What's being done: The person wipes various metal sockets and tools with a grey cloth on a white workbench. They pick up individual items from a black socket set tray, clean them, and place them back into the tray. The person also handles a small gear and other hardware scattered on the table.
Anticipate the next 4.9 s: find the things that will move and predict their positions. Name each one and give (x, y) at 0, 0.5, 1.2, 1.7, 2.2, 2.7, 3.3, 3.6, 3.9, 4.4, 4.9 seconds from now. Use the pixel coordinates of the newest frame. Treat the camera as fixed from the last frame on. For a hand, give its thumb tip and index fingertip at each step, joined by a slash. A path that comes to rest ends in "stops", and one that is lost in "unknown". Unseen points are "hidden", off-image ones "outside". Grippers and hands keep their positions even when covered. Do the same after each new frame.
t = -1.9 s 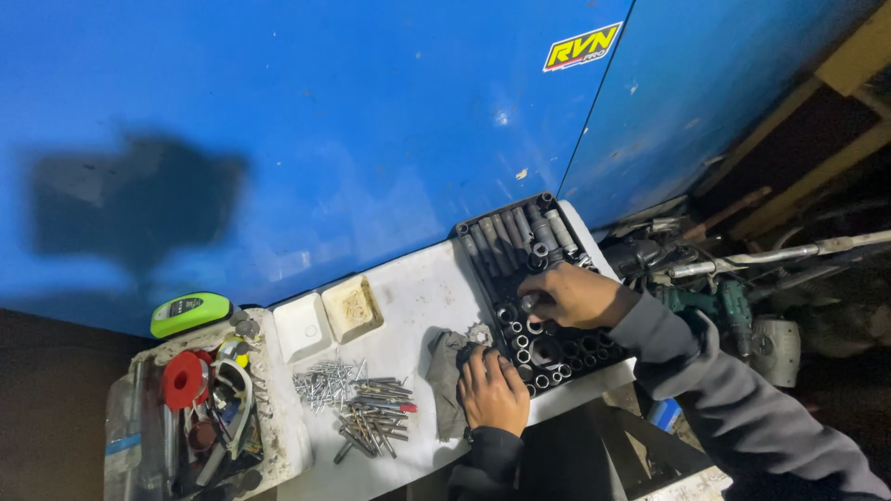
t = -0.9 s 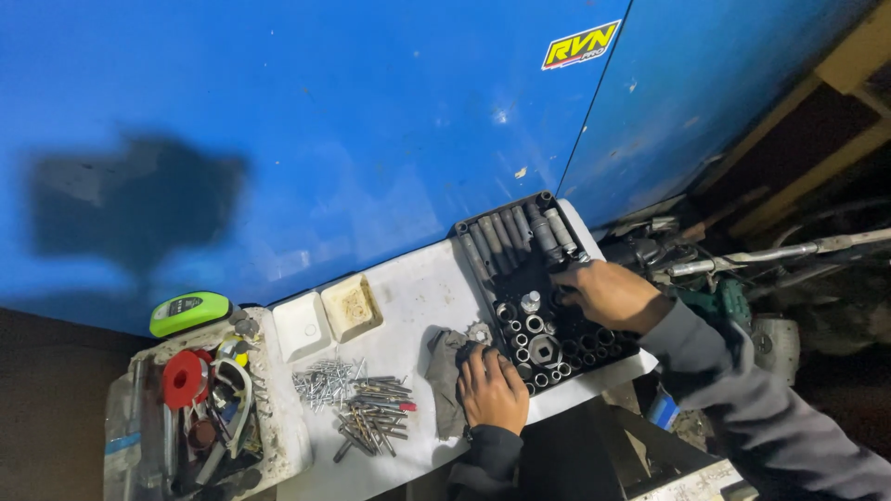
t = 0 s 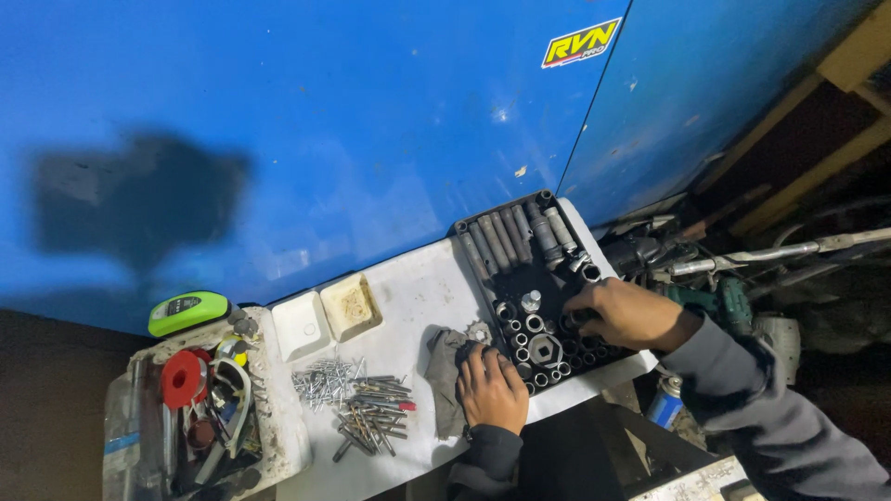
large silver deep socket: (561, 228) (570, 220) (561, 225) (560, 214) (593, 304) (591, 317) (590, 322) (590, 322) (590, 322) (603, 307) (638, 258)
right hand: (595, 334)/(570, 313) (578, 230)/(565, 214) (565, 234)/(556, 202) (560, 232)/(553, 201) (610, 311)/(588, 303) (612, 331)/(592, 312) (626, 323)/(594, 309) (626, 317)/(595, 301) (603, 336)/(589, 308) (608, 324)/(602, 304) (647, 226)/(609, 237)

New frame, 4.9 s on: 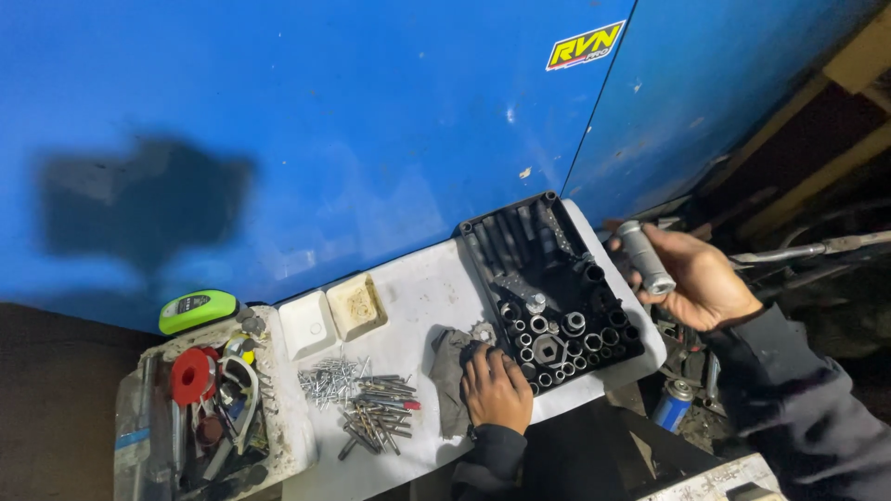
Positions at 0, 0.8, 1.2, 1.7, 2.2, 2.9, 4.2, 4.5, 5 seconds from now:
large silver deep socket: (645, 257) (617, 314) (605, 316) (595, 318) stops
dark steel socket: hidden (552, 252) (552, 252) (552, 252) (552, 252) (552, 252) (541, 241) (550, 235) (555, 302)
right hand: (654, 225)/(615, 237) (619, 332)/(604, 309) (609, 332)/(594, 312) (606, 334)/(587, 302) (603, 336)/(590, 307) (551, 249)/(564, 235) (552, 252)/(537, 238) (558, 255)/(547, 243) (575, 313)/(556, 304)

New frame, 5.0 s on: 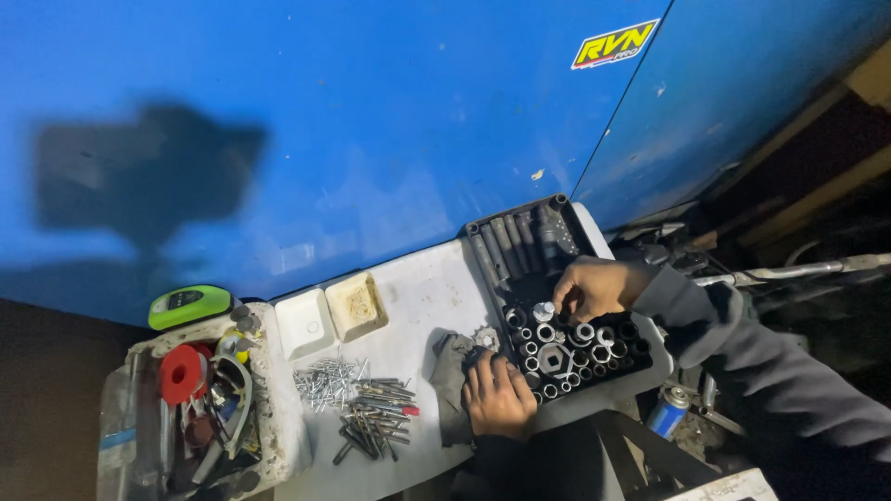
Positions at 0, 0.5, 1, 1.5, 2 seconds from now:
small slim chrome socket: hidden hidden hidden (561, 238) (701, 278)
right hand: (581, 323)/(562, 313) (580, 283)/(561, 278) (544, 259)/(555, 247) (555, 260)/(553, 235) (698, 303)/(699, 282)

